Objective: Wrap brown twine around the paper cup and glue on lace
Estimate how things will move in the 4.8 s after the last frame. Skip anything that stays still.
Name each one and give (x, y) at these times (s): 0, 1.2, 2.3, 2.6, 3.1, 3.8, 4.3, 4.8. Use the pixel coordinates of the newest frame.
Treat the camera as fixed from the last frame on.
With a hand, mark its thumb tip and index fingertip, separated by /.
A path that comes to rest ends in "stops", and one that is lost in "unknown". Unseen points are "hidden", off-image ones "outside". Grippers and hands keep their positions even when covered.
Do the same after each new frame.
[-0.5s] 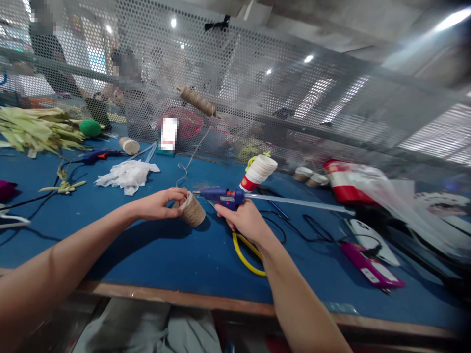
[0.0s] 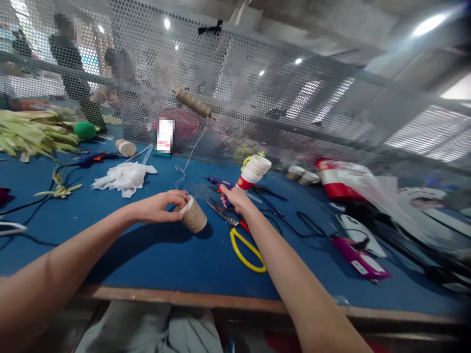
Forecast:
twine-wrapped paper cup: (194, 216) (196, 223) (198, 219) (198, 219) (200, 217) (202, 209) (194, 212) (196, 211)
brown twine strand: (185, 171) (189, 177) (193, 176) (195, 176) (195, 175) (196, 174) stops
left hand: (185, 216)/(179, 217) (185, 222)/(182, 222) (186, 218)/(182, 217) (186, 219)/(183, 218) (186, 217)/(183, 217) (173, 178)/(169, 185) (186, 197)/(186, 193) (193, 214)/(187, 215)
right hand: (220, 185)/(220, 195) (188, 197)/(188, 202) (198, 194)/(199, 196) (200, 193)/(201, 196) (198, 193)/(200, 198) (209, 187)/(209, 193) (200, 194)/(200, 197) (200, 195)/(200, 199)

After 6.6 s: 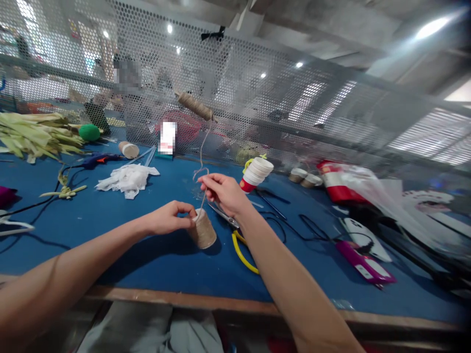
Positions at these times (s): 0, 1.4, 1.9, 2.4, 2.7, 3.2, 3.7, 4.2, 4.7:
twine-wrapped paper cup: (203, 229) (206, 241) (208, 224) (201, 211) (196, 205) (195, 212) stops
blue hot glue gun: hidden hidden hidden (224, 194) (242, 178) (226, 205) (221, 210) (222, 210) (226, 208)
left hand: (194, 224)/(193, 226) (200, 233)/(195, 233) (201, 221)/(195, 224) (193, 207)/(187, 210) (188, 203)/(184, 205) (188, 208)/(185, 210) stops
right hand: (202, 176)/(200, 180) (184, 180)/(178, 190) (206, 178)/(204, 183) (226, 198)/(228, 201) (235, 191)/(235, 191) (218, 214)/(222, 224) (217, 218)/(218, 225) (217, 220)/(222, 230) (223, 215)/(228, 225)

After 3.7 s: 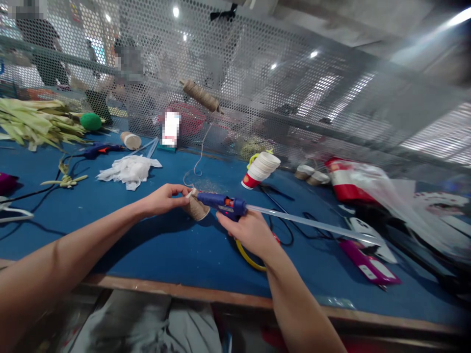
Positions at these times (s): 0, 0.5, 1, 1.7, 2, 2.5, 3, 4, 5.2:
blue hot glue gun: (224, 204) (225, 204) (230, 202) (230, 202) (230, 202) (233, 201) (233, 201) (227, 206) (227, 206)
right hand: (220, 212)/(221, 220) (219, 215)/(225, 224) (226, 210)/(230, 220) (224, 212)/(229, 223) (223, 213)/(228, 224) (225, 210)/(231, 222) (225, 211)/(230, 222) (222, 217)/(229, 229) (221, 217)/(228, 226)

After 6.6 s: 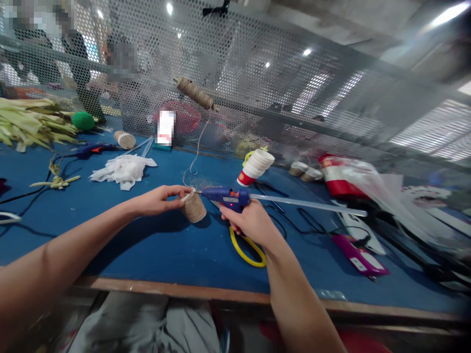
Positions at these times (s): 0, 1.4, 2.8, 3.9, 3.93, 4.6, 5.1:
twine-wrapped paper cup: (194, 207) (188, 197) (194, 210) (198, 209) (198, 209) (197, 209) (193, 210)
blue hot glue gun: (229, 198) (224, 184) (224, 188) stops
brown twine strand: (193, 164) (193, 164) (206, 164) (203, 163) (203, 163) (208, 163) (202, 163)
left hand: (186, 203)/(183, 207) (182, 197)/(178, 201) (186, 201)/(183, 207) (187, 202)/(186, 209) (187, 202)/(186, 209) (190, 210)/(188, 207) (195, 208)/(192, 209)
right hand: (221, 208)/(226, 219) (219, 180)/(223, 188) (211, 177)/(214, 184) (200, 184)/(201, 192) (200, 184)/(200, 192) (203, 184)/(204, 191) (198, 187)/(199, 191)

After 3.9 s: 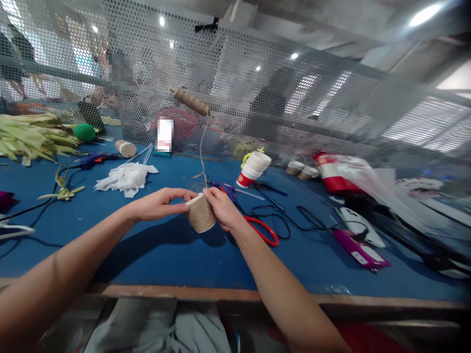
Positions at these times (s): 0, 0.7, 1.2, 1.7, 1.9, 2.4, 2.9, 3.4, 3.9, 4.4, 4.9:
twine-wrapped paper cup: (201, 213) (200, 212) (196, 213) (194, 212) (194, 212) (196, 210) (199, 210) (206, 228) (216, 231) (212, 221) (202, 209)
blue hot glue gun: (225, 189) (225, 189) (225, 189) (225, 189) (225, 189) (225, 189) (225, 189) (224, 189) (223, 189) (222, 188) (240, 181)
brown twine strand: (204, 169) (208, 168) (203, 169) (198, 169) (197, 169) (196, 169) (196, 170) (186, 168) (178, 173) (188, 172) (190, 171)
left hand: (191, 207)/(190, 213) (194, 214)/(191, 211) (198, 212)/(195, 213) (193, 207)/(191, 210) (192, 206)/(190, 210) (191, 205)/(189, 209) (192, 208)/(190, 211) (200, 224)/(197, 226) (206, 227)/(201, 229) (201, 218)/(199, 222) (193, 208)/(190, 211)
right hand: (202, 189)/(202, 196) (205, 188)/(206, 195) (200, 192)/(200, 196) (196, 194)/(198, 197) (194, 194)/(197, 197) (199, 190)/(201, 191) (221, 189)/(221, 197) (185, 174)/(185, 181) (178, 176)/(180, 180) (225, 196)/(230, 198) (230, 190)/(230, 193)

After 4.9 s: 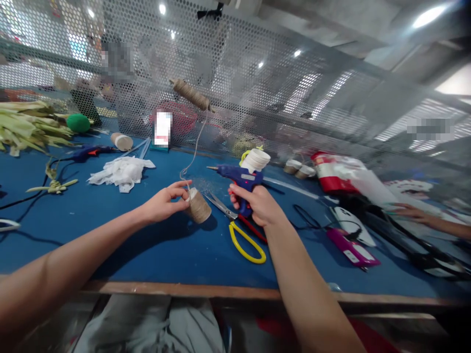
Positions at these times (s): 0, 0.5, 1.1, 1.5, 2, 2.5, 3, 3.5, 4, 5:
blue hot glue gun: (240, 177) (220, 199) (219, 202) (220, 201) (224, 200) stops
right hand: (229, 187)/(228, 190) (214, 207)/(215, 214) (215, 208)/(212, 208) (216, 208)/(213, 208) (217, 206)/(219, 212) (219, 207)/(217, 210) (218, 208)/(218, 214) (219, 205)/(225, 214) (219, 205)/(227, 217) (219, 209)/(222, 217)

